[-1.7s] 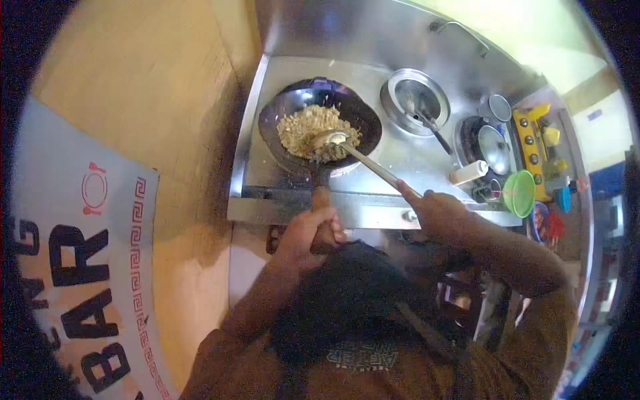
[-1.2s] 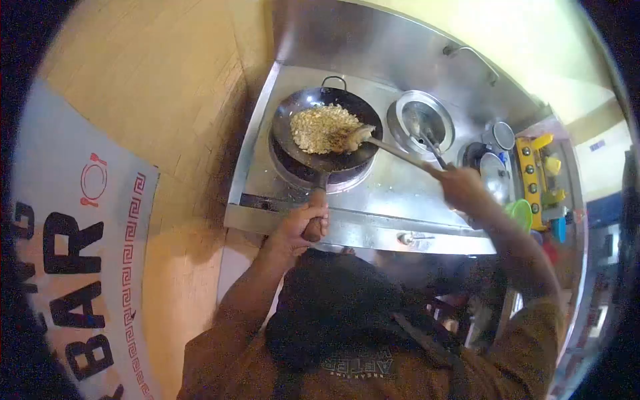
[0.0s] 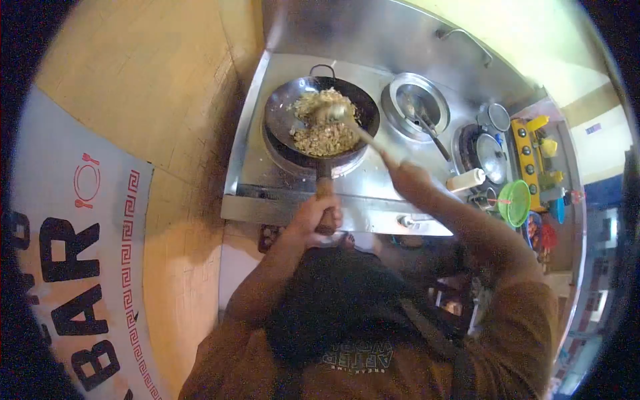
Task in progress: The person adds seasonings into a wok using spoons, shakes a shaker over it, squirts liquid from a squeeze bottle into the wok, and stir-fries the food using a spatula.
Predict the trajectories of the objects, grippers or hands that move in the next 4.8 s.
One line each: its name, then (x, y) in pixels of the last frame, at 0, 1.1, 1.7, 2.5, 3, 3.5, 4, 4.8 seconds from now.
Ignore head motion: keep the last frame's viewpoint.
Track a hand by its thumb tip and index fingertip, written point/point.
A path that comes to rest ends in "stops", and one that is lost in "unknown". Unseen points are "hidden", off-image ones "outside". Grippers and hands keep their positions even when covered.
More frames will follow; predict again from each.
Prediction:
long-handled metal spatula: (378, 149) (352, 139) (386, 160) (414, 140) (352, 122) (407, 118) (364, 129) (374, 149)
left hand: (338, 201)/(337, 200) (323, 195)/(322, 194) (332, 197)/(329, 196) (337, 194)/(335, 200) (325, 197)/(321, 196) (334, 194)/(331, 198) (322, 199)/(319, 197) (320, 193)/(319, 194)
right hand: (398, 173)/(385, 150) (372, 167)/(360, 139) (414, 193)/(400, 166) (445, 158)/(423, 138) (362, 148)/(361, 124) (443, 131)/(415, 115) (374, 148)/(371, 134) (390, 171)/(384, 155)

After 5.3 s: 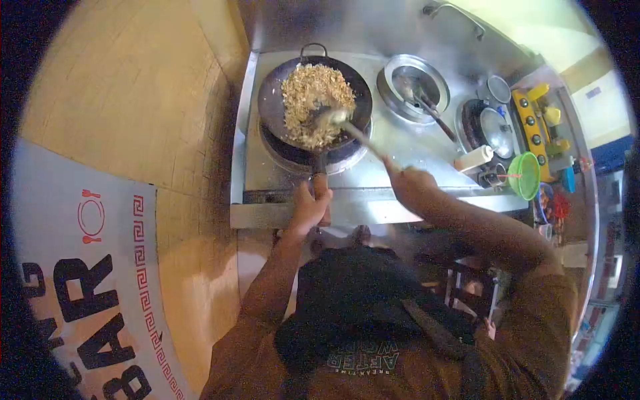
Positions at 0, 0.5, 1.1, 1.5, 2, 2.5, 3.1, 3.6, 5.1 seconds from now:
black wok with wooden handle: (315, 104) (315, 104) (315, 104) (315, 104) (315, 104) (315, 104) (315, 104) (315, 104) (303, 146)
long-handled metal spatula: (376, 150) (331, 163) (320, 139) (271, 150) (252, 168) (270, 158) (324, 141) (346, 135) (379, 193)
translucent squeeze bottle: (474, 158) (474, 158) (471, 146) (374, 92) (372, 73) (380, 97) (467, 172) (471, 166) (471, 166)
left hand: (329, 190)/(328, 189) (336, 174)/(334, 180) (326, 144)/(323, 151) (284, 163)/(278, 169) (265, 187)/(259, 184) (282, 168)/(277, 177) (331, 148)/(331, 151) (366, 142)/(356, 145) (307, 259)/(312, 271)
right hand: (403, 179)/(396, 159) (454, 173)/(468, 178) (466, 163)/(482, 136) (386, 99)/(375, 86) (384, 81)/(376, 67) (389, 107)/(385, 88) (456, 173)/(468, 167) (394, 188)/(403, 152) (415, 239)/(406, 203)

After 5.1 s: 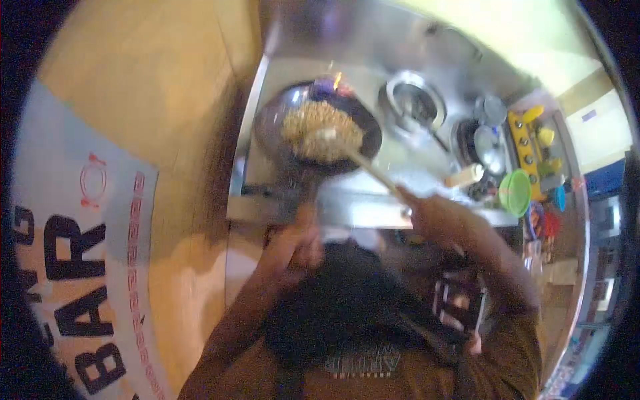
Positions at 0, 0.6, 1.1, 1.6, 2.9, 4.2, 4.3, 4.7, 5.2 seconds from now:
black wok with wooden handle: (313, 132) (331, 119) (328, 115) (326, 108) (322, 108) (320, 103) (321, 103) (323, 104) (323, 111)
long-handled metal spatula: (382, 178) (382, 160) (385, 146) (388, 143) (401, 138) (367, 151) (360, 141) (359, 144) (345, 125)
left hand: (310, 232)/(313, 245) (336, 221)/(333, 223) (332, 202)/(331, 204) (327, 193)/(327, 192) (328, 191)/(325, 193) (320, 190)/(317, 190) (320, 190)/(318, 190) (316, 188)/(314, 189) (332, 186)/(329, 190)
right hand: (415, 223)/(407, 190) (423, 230)/(410, 200) (420, 173)/(403, 151) (414, 173)/(405, 152) (431, 159)/(414, 140) (401, 184)/(391, 164) (384, 171)/(379, 150) (367, 172)/(366, 151) (357, 150)/(349, 127)

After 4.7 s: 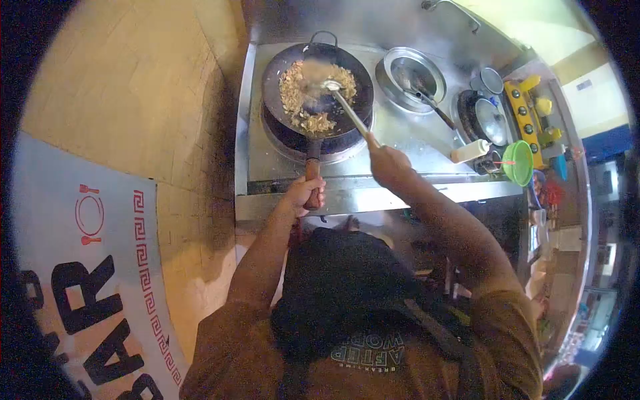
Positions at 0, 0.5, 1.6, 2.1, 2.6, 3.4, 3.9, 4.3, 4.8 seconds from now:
black wok with wooden handle: (318, 91) (321, 99) (316, 141) (326, 148) (320, 119) (324, 110) (324, 110) (338, 138) (316, 153)
long-handled metal spatula: (364, 131) (347, 112) (384, 199) (383, 190) (403, 157) (374, 123) (365, 149) (399, 179) (386, 191)
left hand: (323, 182)/(321, 183) (341, 179)/(339, 184) (319, 269)/(325, 270) (340, 254)/(338, 254) (327, 213)/(329, 210) (363, 220)/(360, 221) (364, 237)/(364, 236) (356, 219)/(355, 231) (333, 266)/(337, 277)
right hand: (376, 161)/(373, 137) (363, 138)/(351, 114) (413, 233)/(396, 194) (418, 229)/(401, 196) (441, 185)/(422, 162) (407, 151)/(392, 130) (399, 172)/(383, 149) (430, 215)/(414, 183) (418, 244)/(409, 213)

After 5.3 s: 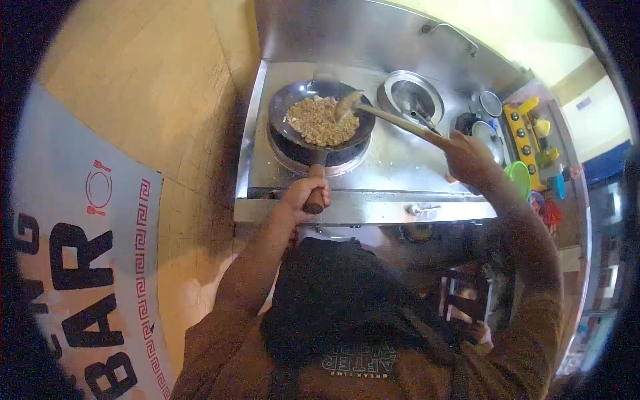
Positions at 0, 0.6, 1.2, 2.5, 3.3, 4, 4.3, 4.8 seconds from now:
black wok with wooden handle: (321, 116) (321, 112) (321, 111) (320, 114) (320, 116) (320, 136) (324, 136) (317, 153)
long-handled metal spatula: (415, 129) (366, 132) (359, 123) (401, 112) (356, 121) (386, 188) (375, 178) (378, 203)
left hand: (325, 182)/(324, 184) (321, 196)/(320, 195) (321, 194)/(320, 193) (321, 166)/(319, 167) (326, 175)/(313, 170) (333, 214)/(333, 222) (327, 222)/(326, 226) (316, 229)/(314, 233)
right hand: (452, 153)/(428, 130) (377, 158)/(377, 143) (376, 149)/(368, 127) (421, 195)/(427, 151) (374, 150)/(367, 125) (415, 224)/(396, 192) (398, 234)/(383, 196) (406, 240)/(398, 212)

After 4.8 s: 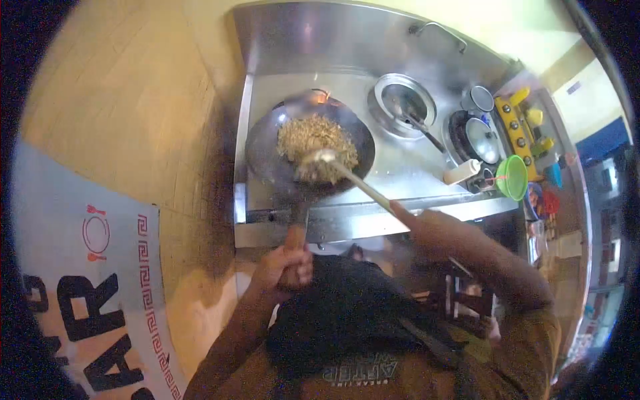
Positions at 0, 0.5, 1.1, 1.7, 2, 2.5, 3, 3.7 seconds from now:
black wok with wooden handle: (309, 150) (309, 127) (309, 117) (309, 117) (314, 118) (314, 125) (313, 132) (307, 122)
long-handled metal spatula: (380, 199) (406, 140) (365, 135) (365, 147) (351, 144) (392, 181) (377, 178) (360, 146)
left hand: (315, 235)/(314, 239) (322, 211)/(322, 207) (315, 252)/(324, 254) (339, 241)/(341, 243) (322, 209)/(333, 210) (342, 201)/(340, 206) (344, 212)/(344, 219) (332, 207)/(329, 210)
right hand: (413, 237)/(402, 207) (445, 162)/(422, 140) (376, 153)/(373, 138) (398, 165)/(378, 145) (373, 166)/(359, 144) (418, 210)/(403, 180) (404, 205)/(388, 180) (369, 163)/(366, 147)

